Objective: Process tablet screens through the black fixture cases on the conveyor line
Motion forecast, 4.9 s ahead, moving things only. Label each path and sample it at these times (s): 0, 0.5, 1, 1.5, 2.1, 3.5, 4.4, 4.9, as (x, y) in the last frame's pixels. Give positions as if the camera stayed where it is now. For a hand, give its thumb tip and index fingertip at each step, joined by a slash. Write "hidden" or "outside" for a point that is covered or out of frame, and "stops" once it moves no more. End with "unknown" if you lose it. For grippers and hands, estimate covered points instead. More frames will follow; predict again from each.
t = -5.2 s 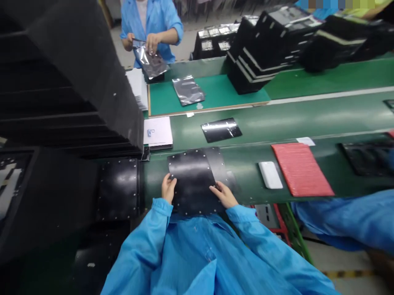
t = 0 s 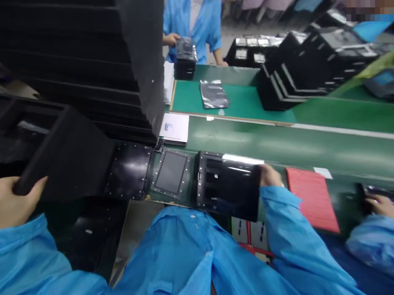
black hinged fixture case: (222, 180) (222, 180) (215, 182) (216, 187) (213, 183) (219, 180) stops
black hinged fixture case: (129, 170) (129, 170) (129, 170) (129, 170) (129, 170) (129, 170) (129, 170) (139, 177)
glossy black tablet screen: hidden (217, 182) (219, 180) (225, 184) (225, 179) (222, 177) hidden hidden

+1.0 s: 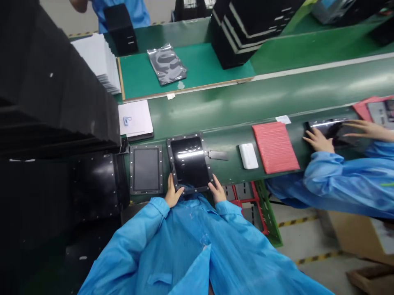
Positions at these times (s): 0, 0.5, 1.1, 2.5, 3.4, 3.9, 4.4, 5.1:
black hinged fixture case: (95, 187) (95, 187) (95, 187) (95, 187) (95, 187) (112, 189) (183, 167) (196, 161)
small flat black pry tool: (218, 155) (218, 155) (218, 155) (218, 155) (218, 156) (216, 158) (216, 158) (230, 156)
left hand: (184, 187)/(173, 173) (170, 139)/(167, 136) (195, 196)/(196, 186) (167, 180)/(165, 173) (136, 184)/(135, 177) (103, 200)/(95, 198) (165, 168)/(162, 161) (213, 176)/(199, 158)
right hand: (208, 182)/(210, 172) (198, 136)/(196, 130) (193, 139)/(188, 136) (189, 180)/(182, 173) (226, 154)/(221, 154) unknown

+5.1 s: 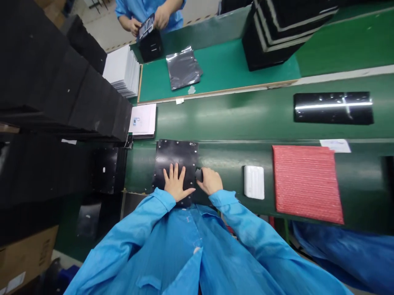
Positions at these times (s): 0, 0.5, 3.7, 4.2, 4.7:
glossy black tablet screen: (333, 108) (333, 108) (269, 113) (259, 121) (187, 172)
small flat black pry tool: (199, 175) (208, 174) stops
left hand: (192, 190)/(184, 168) (165, 185)/(159, 158) (158, 212)/(160, 205) (166, 209)/(169, 200) (147, 202)/(153, 195)
right hand: (200, 179)/(202, 172) (196, 176)/(201, 160) (272, 121)/(264, 122) (255, 130)/(258, 131) (192, 175)/(194, 169)

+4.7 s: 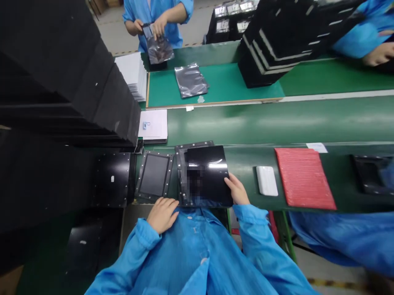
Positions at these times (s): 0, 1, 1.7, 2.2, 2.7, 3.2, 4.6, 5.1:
black hinged fixture case: (194, 174) (197, 177) (200, 175) (200, 175) (200, 174) (199, 173) (202, 177) (184, 174)
glossy black tablet screen: (208, 176) (197, 171) (197, 169) (200, 173) (200, 172) (200, 172) hidden hidden
right hand: (223, 178)/(220, 172) (213, 182)/(213, 170) (210, 149)/(211, 143) (199, 156)/(192, 154) (186, 188)/(187, 195) (181, 198)/(188, 204) (213, 143)/(209, 146) (152, 174)/(153, 171)

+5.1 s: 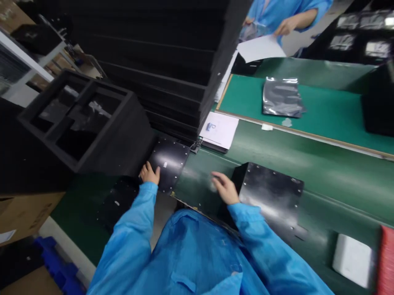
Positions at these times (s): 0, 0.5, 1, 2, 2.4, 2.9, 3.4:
black hinged fixture case with white sticker: (166, 165) (206, 186) (282, 210) (268, 203) (322, 225) (279, 210) (279, 214)
glossy black tablet screen: hidden hidden hidden hidden (316, 217) (295, 211) (281, 207)
small flat black pry tool: (300, 232) (300, 232) (300, 232) (298, 218) (304, 214) (311, 230) hidden
left hand: (155, 167)/(146, 161) (187, 177)/(184, 173) (262, 201)/(254, 186) (294, 247)/(278, 206) (302, 241)/(286, 191) (259, 211)/(256, 190) (248, 209)/(244, 189)
right hand: (214, 178)/(212, 175) (221, 191)/(220, 189) (318, 227)/(324, 216) (306, 225)/(298, 218) (294, 214)/(292, 201) (290, 221)/(282, 203) (289, 225)/(294, 207)

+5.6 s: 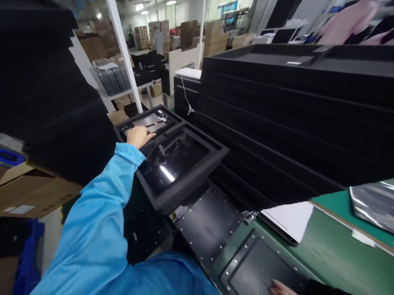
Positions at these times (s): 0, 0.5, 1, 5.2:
left hand: (156, 135)/(149, 137) (153, 136)/(146, 128) (244, 257)/(238, 257) outside

